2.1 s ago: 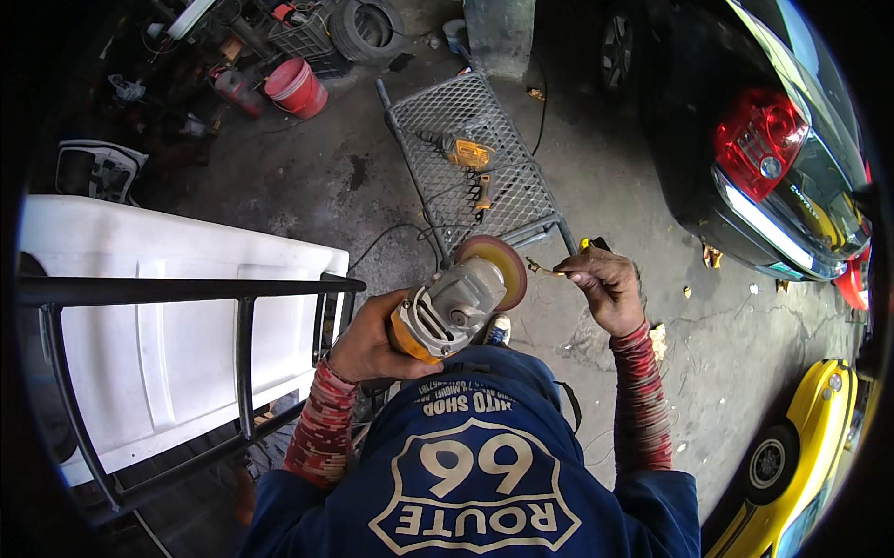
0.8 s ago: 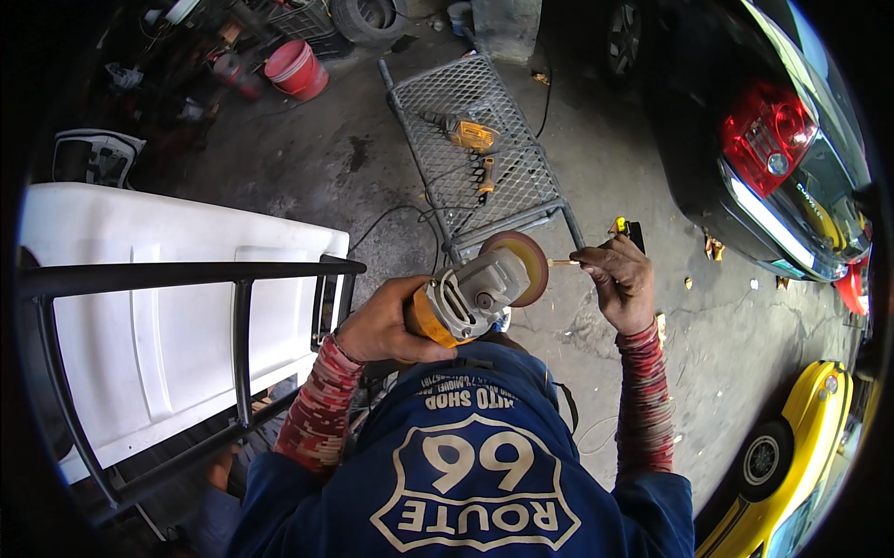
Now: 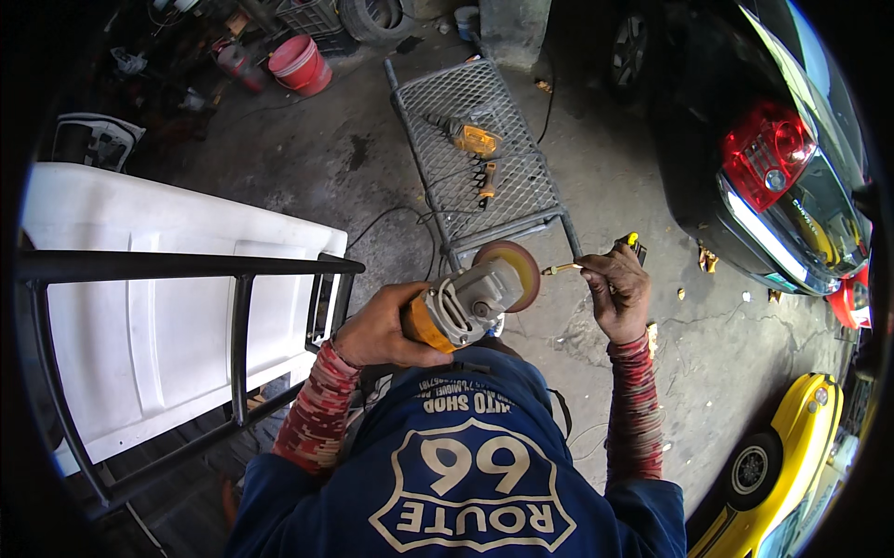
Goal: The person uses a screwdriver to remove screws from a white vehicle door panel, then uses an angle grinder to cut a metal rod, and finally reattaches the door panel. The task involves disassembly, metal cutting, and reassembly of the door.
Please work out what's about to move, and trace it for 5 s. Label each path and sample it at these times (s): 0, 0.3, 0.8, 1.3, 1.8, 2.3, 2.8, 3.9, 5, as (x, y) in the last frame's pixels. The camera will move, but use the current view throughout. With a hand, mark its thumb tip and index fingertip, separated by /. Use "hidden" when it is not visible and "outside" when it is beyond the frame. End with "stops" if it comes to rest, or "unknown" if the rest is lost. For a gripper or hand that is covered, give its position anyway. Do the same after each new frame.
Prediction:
yellow angle grinder: (465, 303) (438, 292) (451, 282) (443, 280) (460, 286) (462, 289) (448, 296) (380, 353) (369, 431)
door latch with metal rod: (629, 251) (605, 270) (579, 259) (567, 230) (572, 225) (564, 226) (538, 249) (493, 291) (490, 408)
left hand: (447, 363)/(451, 306) (424, 358)/(433, 303) (435, 349)/(444, 287) (424, 349)/(431, 277) (439, 351)/(446, 287) (437, 351)/(448, 294) (430, 360)/(438, 300) (379, 406)/(383, 356) (354, 417)/(384, 410)
right hand: (584, 269)/(583, 262) (587, 272)/(593, 271) (579, 255)/(587, 256) (562, 247)/(574, 247) (554, 248)/(568, 245) (554, 249)/(566, 246) (543, 241)/(545, 245) (480, 312)/(473, 308) (483, 386)/(486, 382)

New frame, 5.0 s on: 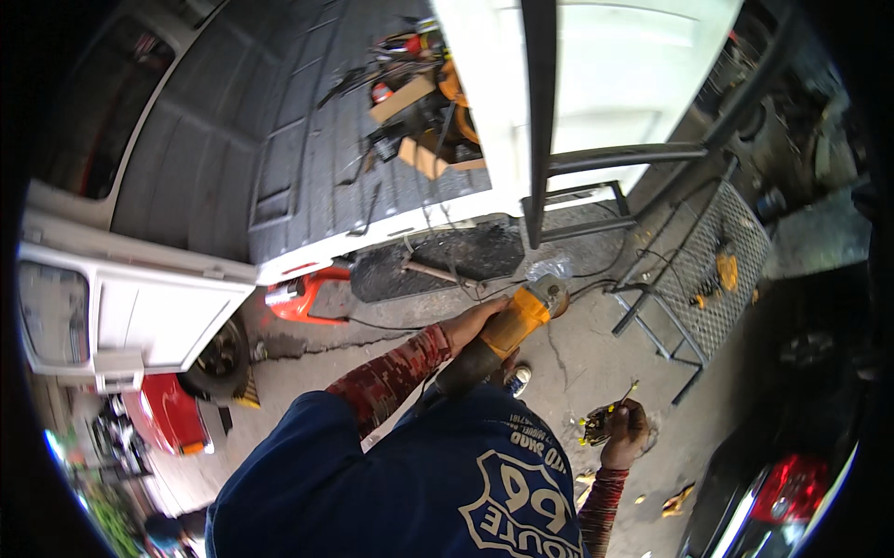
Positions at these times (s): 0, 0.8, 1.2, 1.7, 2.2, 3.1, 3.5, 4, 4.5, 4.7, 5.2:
yellow angle grinder: (511, 324) (356, 355) (311, 254) (310, 196) (315, 194) (305, 200) stops
door latch with metal rod: (598, 424) (512, 397) (465, 369) (427, 361) (365, 274) (278, 366) (234, 417) (202, 440) (202, 433) (194, 423) (194, 406)
left hand: (505, 296)/(525, 323) (350, 347)/(381, 344) (322, 263)/(323, 255) (323, 211)/(309, 201) (334, 212)/(310, 209) (287, 381)/(298, 344) (245, 424)/(259, 410) (210, 453)/(210, 444) (187, 448)/(196, 441) (156, 431)/(161, 426) (138, 384)/(134, 376)
right hand: (623, 407)/(619, 405) (518, 373)/(517, 372) (494, 341)/(492, 345) (456, 341)/(455, 346) (389, 255)/(390, 264) (245, 318)/(245, 319) (190, 371)/(190, 373) (188, 433)/(195, 414) (190, 428)/(196, 414) (183, 417)/(189, 404) (185, 398)/(190, 384)

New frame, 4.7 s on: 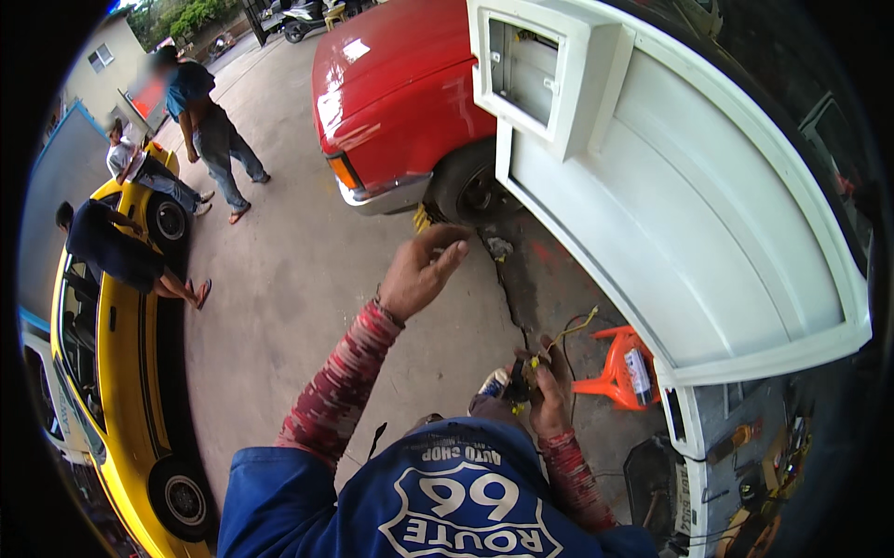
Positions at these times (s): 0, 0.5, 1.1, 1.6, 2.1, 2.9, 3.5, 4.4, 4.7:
door latch with metal rod: (525, 379) (551, 361) (498, 374) (500, 387) (503, 395) (499, 386) (499, 376) (494, 362) (498, 360)
left hand: (462, 243)/(466, 238) (502, 112)/(517, 102) (464, 154)/(481, 138) (434, 215)/(458, 201) (455, 226)/(479, 214) (477, 215)/(500, 209) (508, 227)/(530, 227) (504, 241)/(522, 245) (503, 250)/(523, 248)
right hand: (543, 365)/(545, 336) (574, 352)/(581, 333) (526, 374)/(536, 365) (539, 384)/(527, 365) (530, 391)/(527, 369) (526, 372)/(527, 359) (525, 360)/(537, 349) (510, 362)/(533, 335) (503, 364)/(538, 336)

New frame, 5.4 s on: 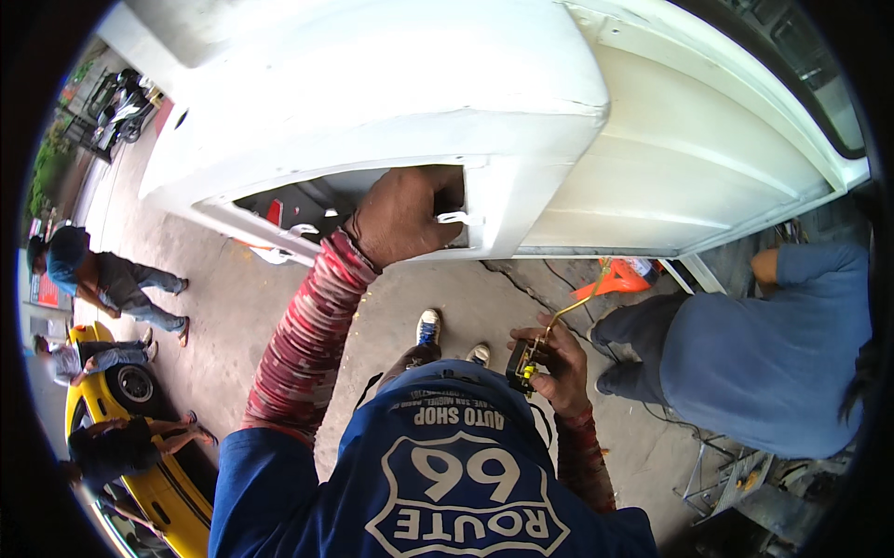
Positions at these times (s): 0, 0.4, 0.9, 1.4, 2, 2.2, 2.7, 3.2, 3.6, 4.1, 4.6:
door latch with metal rod: (527, 364) (521, 355) (445, 309) (462, 256) (432, 215) (429, 220) (498, 219) (468, 228) (408, 230) (440, 221) (453, 220)
small screw: hidden (420, 277) (334, 299) (310, 296) (334, 307) (331, 309) (348, 339) (341, 283) (338, 236) stops
left hand: (452, 224)/(465, 198) (412, 286)/(410, 285) (329, 305)/(324, 302) (304, 301)/(301, 299) (327, 307)/(329, 306) (324, 308)/(326, 307) (338, 337)/(341, 334) (318, 290)/(323, 292) (328, 238)/(336, 239) stops
right hand: (534, 381)/(540, 312) (525, 376)/(517, 312) (452, 311)/(456, 238) (478, 244)/(504, 180) (436, 203)/(452, 153) (434, 208)/(445, 160) (552, 219)/(531, 188) (502, 214)/(497, 171) (469, 207)/(444, 172) (494, 201)/(463, 161) (501, 198)/(491, 158)

